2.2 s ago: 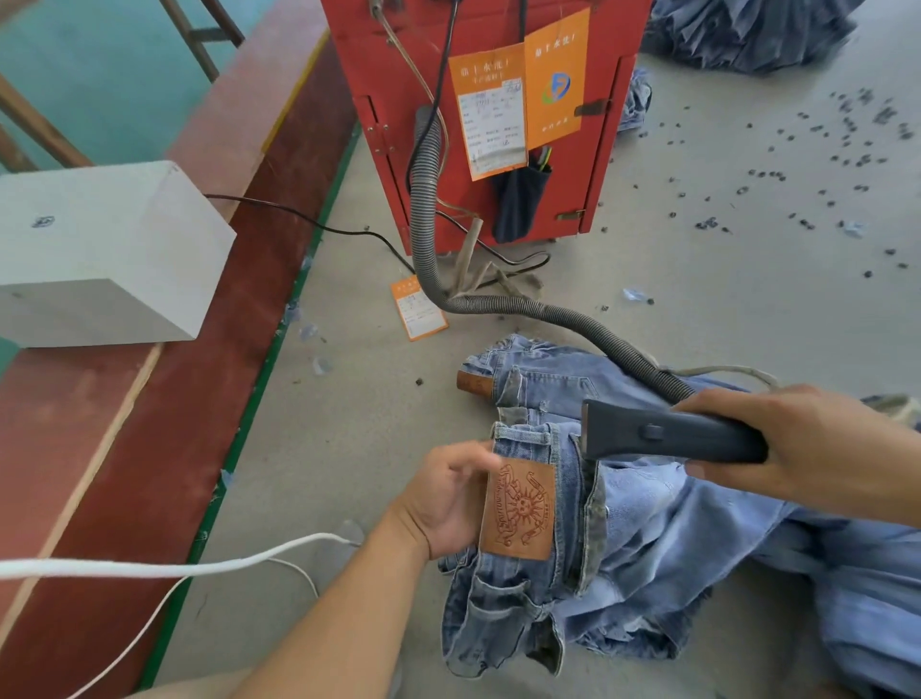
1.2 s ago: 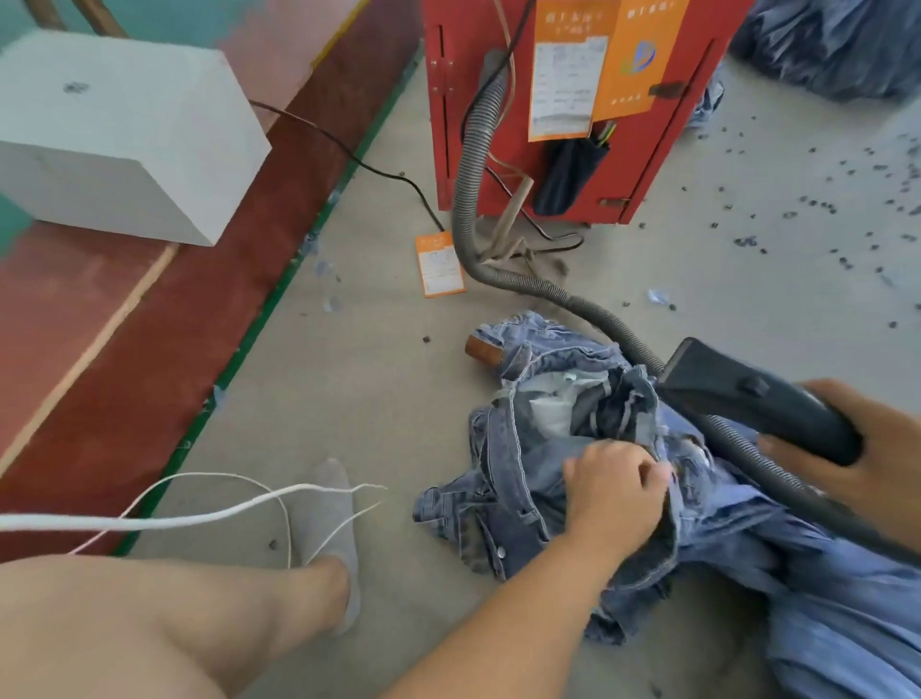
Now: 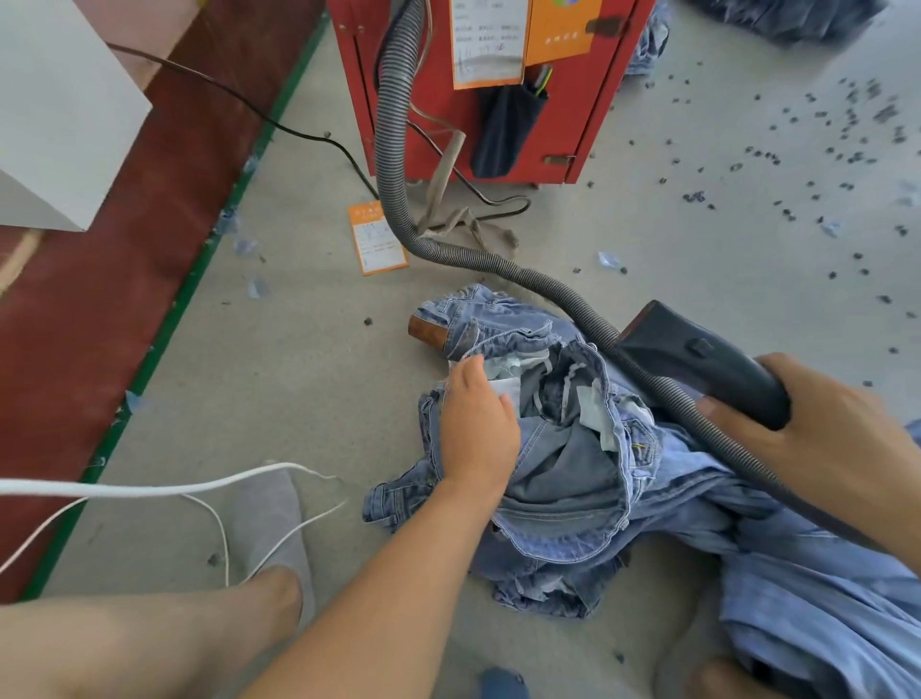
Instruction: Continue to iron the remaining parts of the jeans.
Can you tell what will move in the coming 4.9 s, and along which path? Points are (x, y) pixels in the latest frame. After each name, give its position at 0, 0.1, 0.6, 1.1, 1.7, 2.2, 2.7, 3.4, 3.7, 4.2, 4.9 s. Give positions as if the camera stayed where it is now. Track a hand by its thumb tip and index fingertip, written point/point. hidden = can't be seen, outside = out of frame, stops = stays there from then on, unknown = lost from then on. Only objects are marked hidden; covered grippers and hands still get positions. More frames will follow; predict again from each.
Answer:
black handheld trimmer with hose: (702, 363) (692, 363) (657, 414) (623, 393) (648, 350) (757, 358) (735, 358) (695, 395) (681, 390) (736, 366) (776, 342)
blue jeans with leather patch: (568, 461) (568, 459) (574, 472) (572, 473) (572, 469) (580, 452) (574, 459) (575, 464) (579, 466) (576, 462) (585, 450)
left hand: (500, 388)/(480, 353) (504, 391)/(493, 376) (530, 395)/(540, 390) (534, 404)/(542, 396) (499, 389)/(505, 367) (598, 392)/(579, 390) (561, 398)/(562, 392) (586, 403)/(596, 383) (595, 411)/(604, 388) (572, 400)/(572, 397) (636, 454)/(601, 454)
right hand: (697, 405)/(730, 399) (687, 406)/(721, 398) (665, 449)/(694, 442) (633, 424)/(651, 412) (656, 393)/(686, 388) (765, 392)/(790, 395) (738, 400)/(771, 403) (705, 435)/(727, 421) (693, 434)/(706, 414) (748, 404)/(760, 391) (809, 375)/(809, 369)

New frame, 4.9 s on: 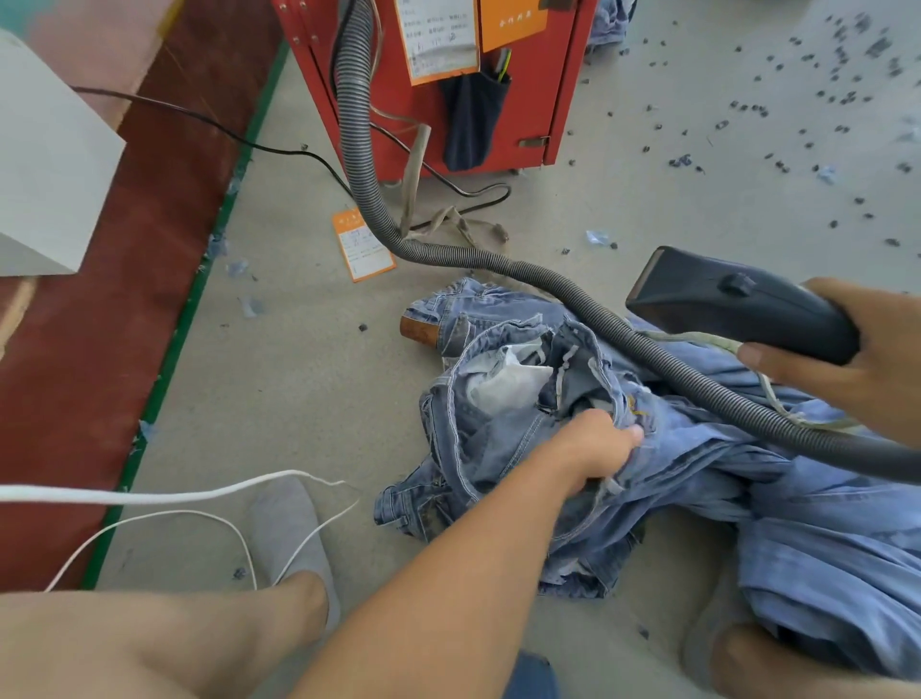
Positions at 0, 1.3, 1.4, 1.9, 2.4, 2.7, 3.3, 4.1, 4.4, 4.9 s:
black handheld trimmer with hose: (743, 304) (617, 460) (614, 464) (626, 386) (569, 442) (597, 364) (572, 428) (773, 244) (830, 190) (868, 175)
blue jeans with leather patch: (583, 432) (558, 449) (556, 451) (548, 460) (553, 470) (554, 466) (535, 466) (592, 427) (606, 441) (630, 415)
left hand: (632, 431)/(599, 434) (432, 446)/(487, 435) (431, 448)/(492, 437) (460, 440)/(490, 445) (487, 470)/(477, 436) (456, 442)/(470, 435) (407, 431)/(461, 418) (445, 388)/(363, 346) (434, 367)/(440, 379) (444, 369)/(439, 366)
right hand: (774, 335)/(783, 328) (641, 488)/(651, 452) (641, 493)/(649, 460) (634, 427)/(639, 398) (584, 468)/(608, 447) (604, 406)/(635, 389) (584, 463)/(602, 432) (770, 294)/(821, 285) (829, 245)/(870, 221) (873, 232)/(917, 205)

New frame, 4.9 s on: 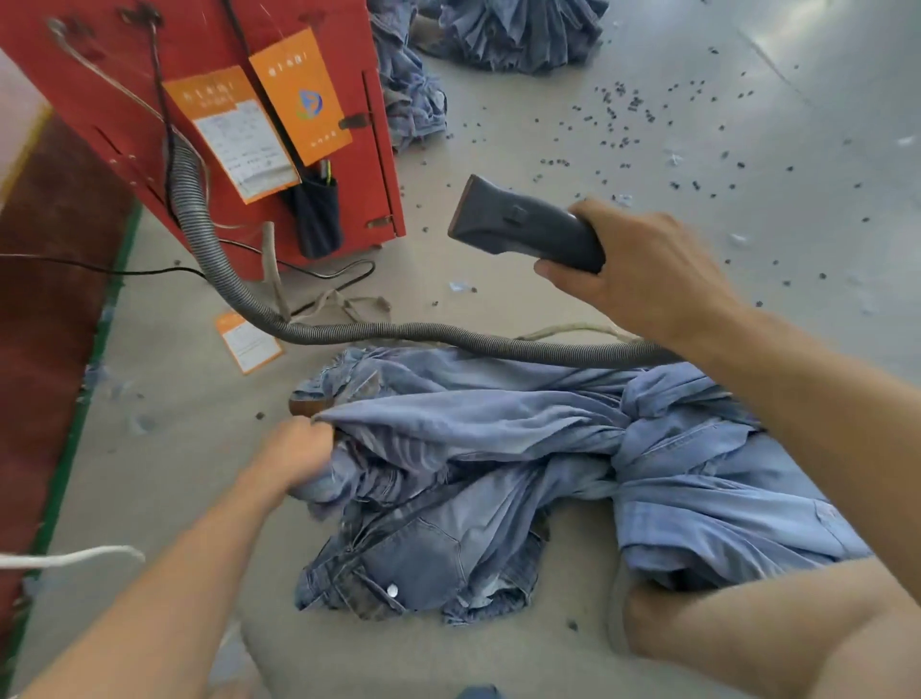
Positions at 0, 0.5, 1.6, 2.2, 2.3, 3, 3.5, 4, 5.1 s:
black handheld trimmer with hose: (527, 226) (379, 178) (475, 353) (511, 339) (520, 303) (488, 330) (478, 412) (441, 400) (474, 342)
blue jeans with leather patch: (468, 429) (776, 492) hidden hidden hidden hidden hidden hidden hidden
blue jeans with leather patch: (424, 548) (424, 548) (452, 508) (450, 499) (438, 499) (433, 517) (431, 474) (431, 485) (434, 521)
left hand: (322, 433)/(322, 432) (610, 471)/(638, 490) (341, 508)/(338, 491) (331, 447)/(347, 450) (320, 470)/(331, 462) (366, 448)/(395, 455) (343, 435)/(372, 402) (366, 469)/(384, 405) (394, 474)/(441, 459)
right hand: (541, 262)/(565, 238) (408, 211)/(429, 168) (488, 380)/(514, 361) (529, 385)/(563, 368) (531, 363)/(568, 347) (494, 370)/(524, 346) (486, 451)/(503, 419) (438, 438)/(472, 410) (474, 381)/(506, 372)

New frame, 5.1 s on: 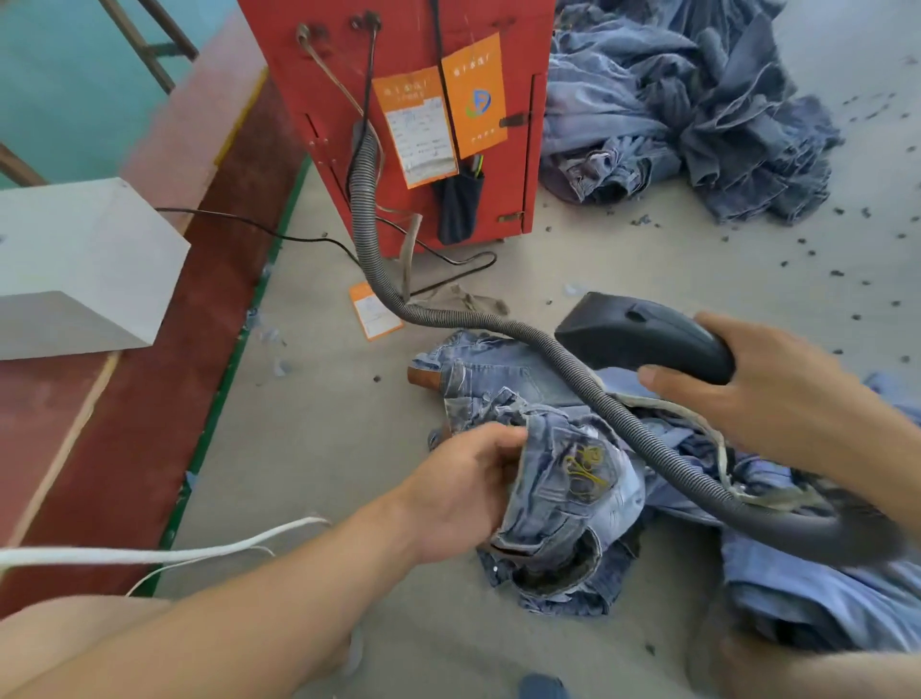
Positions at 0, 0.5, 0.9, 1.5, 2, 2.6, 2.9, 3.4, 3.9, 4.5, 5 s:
black handheld trimmer with hose: (645, 337) (638, 401) (629, 354) (643, 354) (587, 408) (626, 377) (596, 389) (618, 359) (642, 390) (674, 405) (691, 378)
blue jeans with leather patch: (568, 497) (559, 491) (562, 493) (553, 518) (556, 520) (562, 508) (560, 517) (567, 507) (576, 502) (573, 493) (569, 515)
left hand: (543, 445)/(582, 443) (523, 446)/(548, 417) (518, 492)/(538, 425) (540, 462)/(542, 477) (522, 481)/(548, 468) (517, 478)/(546, 459) (519, 500)/(549, 474) (528, 467)/(570, 461) (565, 459)/(545, 429) (543, 410)/(530, 423) (562, 414)/(549, 435)
right hand: (641, 373)/(670, 371) (649, 436)/(659, 416) (624, 392)/(646, 385) (641, 388)/(670, 388) (588, 442)/(614, 430) (628, 406)/(648, 401) (601, 418)/(621, 411) (613, 391)/(644, 390) (645, 427)/(659, 410) (692, 443)/(696, 431) (694, 418)/(694, 412)

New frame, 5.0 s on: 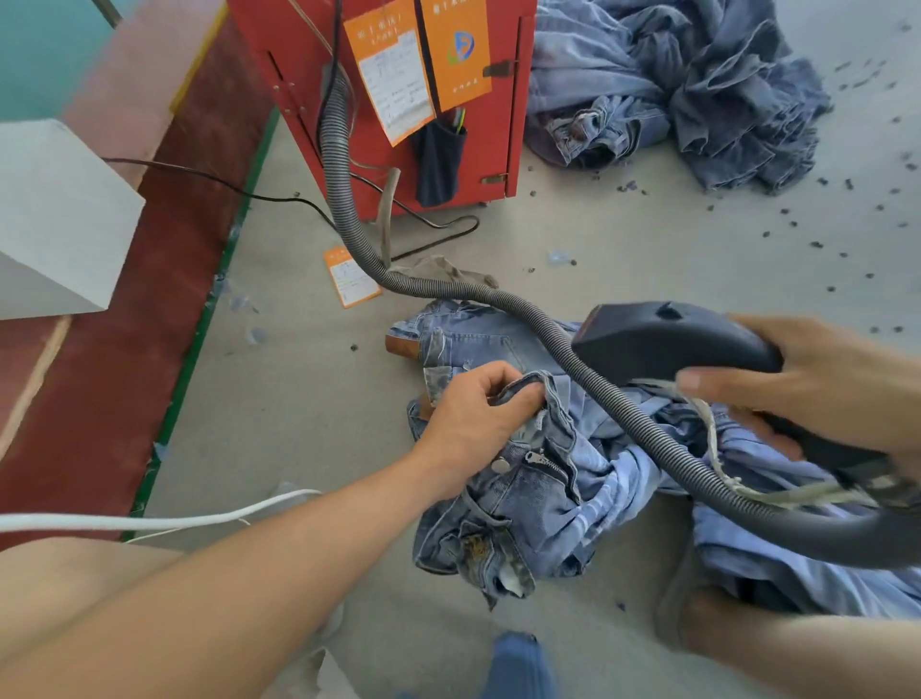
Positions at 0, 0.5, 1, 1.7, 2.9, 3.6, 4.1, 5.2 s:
black handheld trimmer with hose: (676, 343) (682, 307) (642, 381) (629, 357) (589, 360) (624, 392) (588, 409) (627, 388)
blue jeans with leather patch: (547, 483) (539, 488) (546, 485) (546, 477) (515, 485) (544, 452) (539, 459) (523, 442)
left hand: (542, 382)/(529, 403) (539, 398)/(541, 397) (523, 374)/(553, 396) (517, 379)/(564, 400) (448, 430)/(422, 436) (475, 367)/(497, 367) (480, 366)/(503, 367) (455, 450)/(441, 456)
right hand: (679, 384)/(677, 379) (677, 346)/(692, 346) (640, 410)/(658, 401) (629, 389)/(656, 381) (592, 386)/(620, 379) (629, 424)/(647, 400) (596, 438)/(621, 413) (632, 416)/(653, 400)

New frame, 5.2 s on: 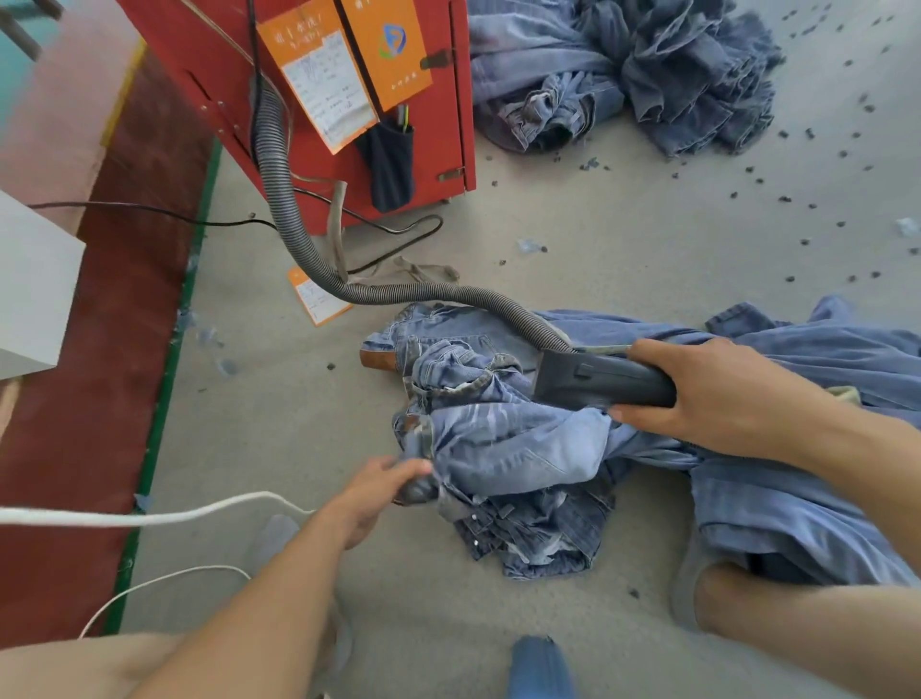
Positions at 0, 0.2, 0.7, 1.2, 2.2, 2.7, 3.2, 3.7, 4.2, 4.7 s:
black handheld trimmer with hose: (604, 380) (609, 384) (586, 386) (613, 350) (614, 361) (598, 373) (563, 389) (550, 382) (613, 321) (606, 326)
blue jeans with leather patch: (511, 444) (508, 435) (502, 439) (528, 437) (539, 431) (538, 433) (540, 443) (542, 441) (511, 425) (516, 412)
left hand: (441, 464)/(429, 470) (417, 423)/(425, 409) (438, 402)/(439, 414) (512, 416)/(503, 417) (469, 377)/(526, 396) (460, 362)/(523, 384) (465, 362)/(532, 387) (463, 364)/(531, 392) (389, 330)/(448, 359) (452, 392)/(452, 367)
right hand: (613, 410)/(633, 389) (617, 413)/(632, 389) (594, 410)/(615, 394) (616, 377)/(642, 368) (619, 387)/(641, 371) (604, 395)/(631, 377) (574, 413)/(601, 393) (559, 411)/(586, 396) (616, 351)/(647, 344) (610, 357)/(631, 342)

